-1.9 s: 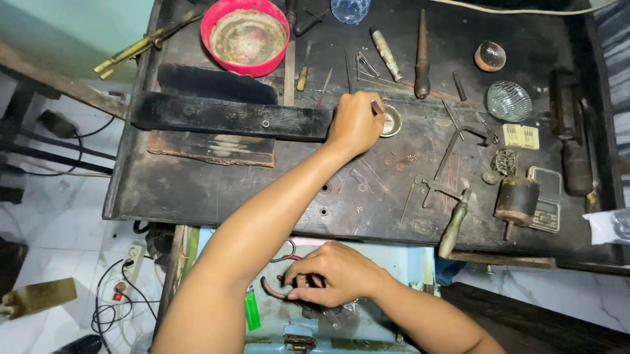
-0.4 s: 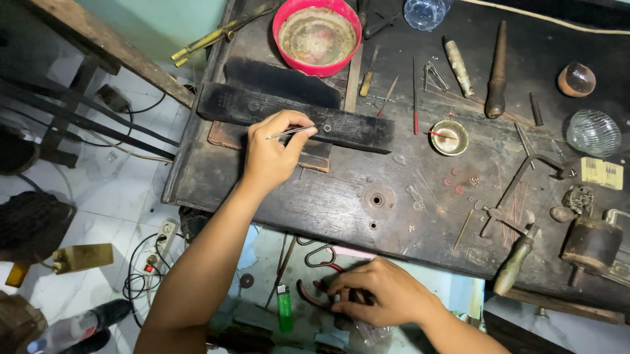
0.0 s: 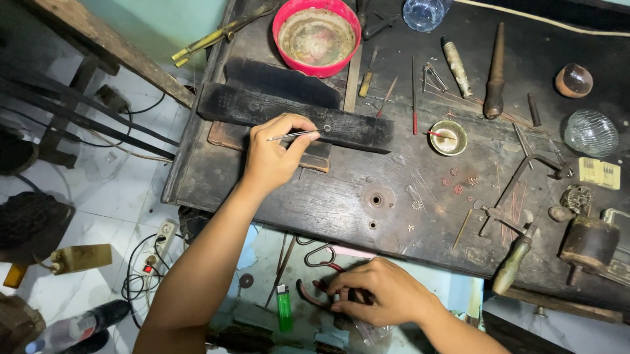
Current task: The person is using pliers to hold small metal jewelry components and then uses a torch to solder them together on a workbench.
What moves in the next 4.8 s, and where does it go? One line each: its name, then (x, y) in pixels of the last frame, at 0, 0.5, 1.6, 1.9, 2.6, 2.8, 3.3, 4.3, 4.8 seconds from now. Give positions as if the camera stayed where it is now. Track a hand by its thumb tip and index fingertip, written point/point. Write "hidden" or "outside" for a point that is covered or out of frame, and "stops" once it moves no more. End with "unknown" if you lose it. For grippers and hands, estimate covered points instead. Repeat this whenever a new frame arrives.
right hand: (332, 307)/(329, 294) (328, 258)/(326, 247) (352, 220)/(358, 197) (363, 255)/(365, 240) stops

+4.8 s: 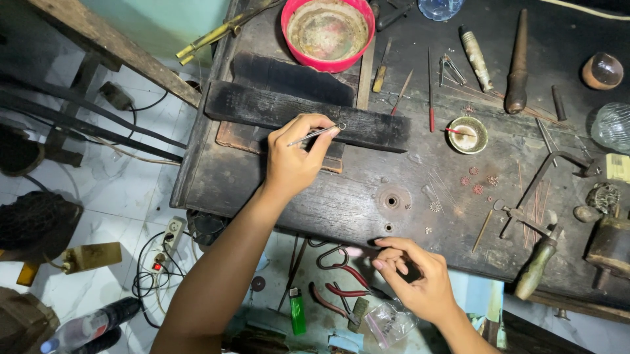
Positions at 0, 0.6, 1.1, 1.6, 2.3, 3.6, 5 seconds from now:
metal tweezers: (311, 136) (321, 160) (333, 202) (332, 218) stops
gas torch with hose: hidden hidden hidden hidden hidden (57, 177) (192, 119)
light blue wooden drawer: (352, 300) (352, 300) (358, 308) (345, 280) (372, 301) (378, 328) outside
left hand: (333, 129)/(329, 127) (345, 156)/(342, 154) (333, 204)/(341, 191) (75, 192)/(53, 196) (165, 144)/(158, 123) (73, 166)/(88, 177) (233, 260)/(227, 236)
right hand: (377, 262)/(377, 246) (339, 340)/(331, 328) (311, 346)/(303, 337) (318, 298)/(323, 275) (328, 311)/(335, 277) (312, 317)/(319, 290) (169, 212)/(145, 221)

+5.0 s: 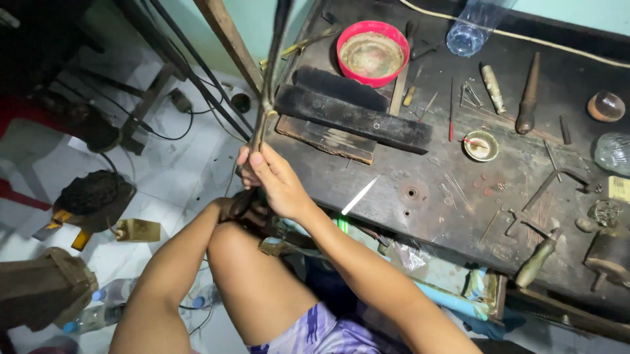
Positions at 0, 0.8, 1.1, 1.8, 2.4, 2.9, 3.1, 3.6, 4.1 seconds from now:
gas torch with hose: (268, 103) (349, 101) (352, 106) (373, 129) (383, 148) (372, 181) (381, 185) (397, 214) (376, 220)
left hand: (273, 226)/(267, 211) (184, 182)/(169, 174) (188, 200)/(186, 177) (267, 231)/(276, 217) (295, 241)/(297, 221) (288, 265)/(290, 252) (291, 259)/(276, 273) (284, 247)/(288, 255) (242, 221)/(251, 222)
right hand: (256, 153)/(237, 160) (319, 143)/(298, 142) (317, 157)/(297, 158) (332, 173)/(309, 177) (337, 195)/(318, 194) (337, 215)/(325, 218) (357, 232)/(344, 241) (381, 258)/(365, 259) (363, 266)/(345, 267)

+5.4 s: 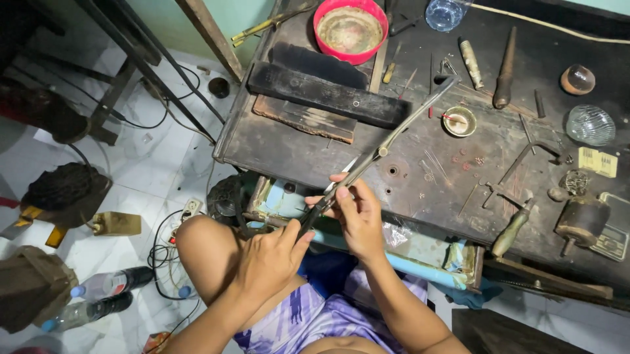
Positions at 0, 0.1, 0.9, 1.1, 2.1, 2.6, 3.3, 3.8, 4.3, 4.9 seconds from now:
gas torch with hose: (379, 150) (379, 148) (381, 178) (382, 185) (374, 196) (367, 193) (368, 191) (365, 189) (360, 190) (355, 192)
green lighter: (326, 205) (326, 205) (326, 205) (326, 205) (319, 212) (324, 213) (343, 146) (358, 147) (355, 142) (351, 143)
left hand: (310, 236)/(292, 235) (312, 238)/(292, 238) (279, 194)/(277, 194) (288, 204)/(287, 202) (331, 216)/(322, 219) (325, 224)/(340, 209) (339, 125)/(359, 140) (351, 131)/(363, 154) (350, 122)/(358, 150) (351, 121)/(356, 147)
right hand: (341, 188)/(332, 179) (341, 188)/(331, 180) (359, 215)/(346, 209) (358, 222)/(346, 214) (358, 231)/(354, 208) (355, 233)/(372, 204) (354, 231)/(378, 202) (352, 230)/(378, 200) (345, 228)/(372, 197) (341, 230)/(366, 198)

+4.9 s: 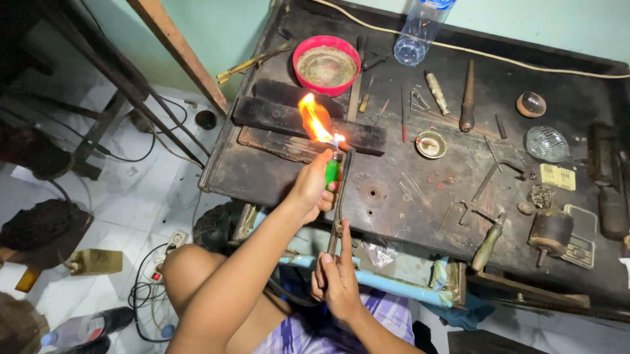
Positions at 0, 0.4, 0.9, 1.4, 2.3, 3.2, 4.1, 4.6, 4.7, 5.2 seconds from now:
gas torch with hose: (338, 216) (337, 208) (306, 184) (308, 180) stops
green lighter: (332, 170) (279, 172) (265, 166) stops
left hand: (331, 150)/(337, 173) (292, 168)/(278, 169) (300, 208)/(299, 193) (298, 206)/(300, 186) stops
right hand: (326, 255)/(349, 222) (325, 241)/(349, 207) (305, 236)/(313, 191) (334, 215)/(327, 211) (330, 218)/(324, 213) stops

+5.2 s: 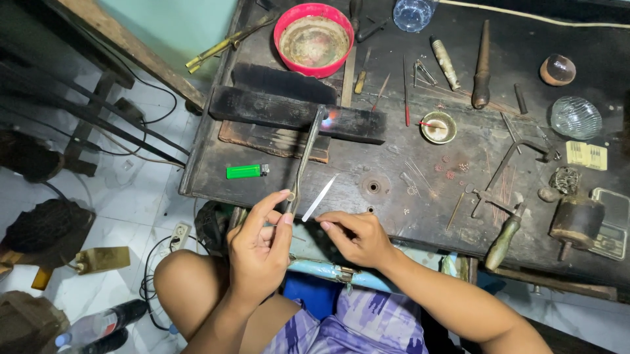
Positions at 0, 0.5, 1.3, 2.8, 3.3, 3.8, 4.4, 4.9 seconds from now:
gas torch with hose: (295, 188) (295, 188) (294, 187) (294, 188) (294, 187) (295, 188) (286, 178) (271, 164)
left hand: (286, 219)/(286, 194) (285, 219)/(286, 193) (284, 218)/(285, 193) (286, 218)/(286, 193) (286, 218)/(286, 193) (286, 218)/(287, 193) (276, 208)/(275, 181) (258, 189)/(261, 163)

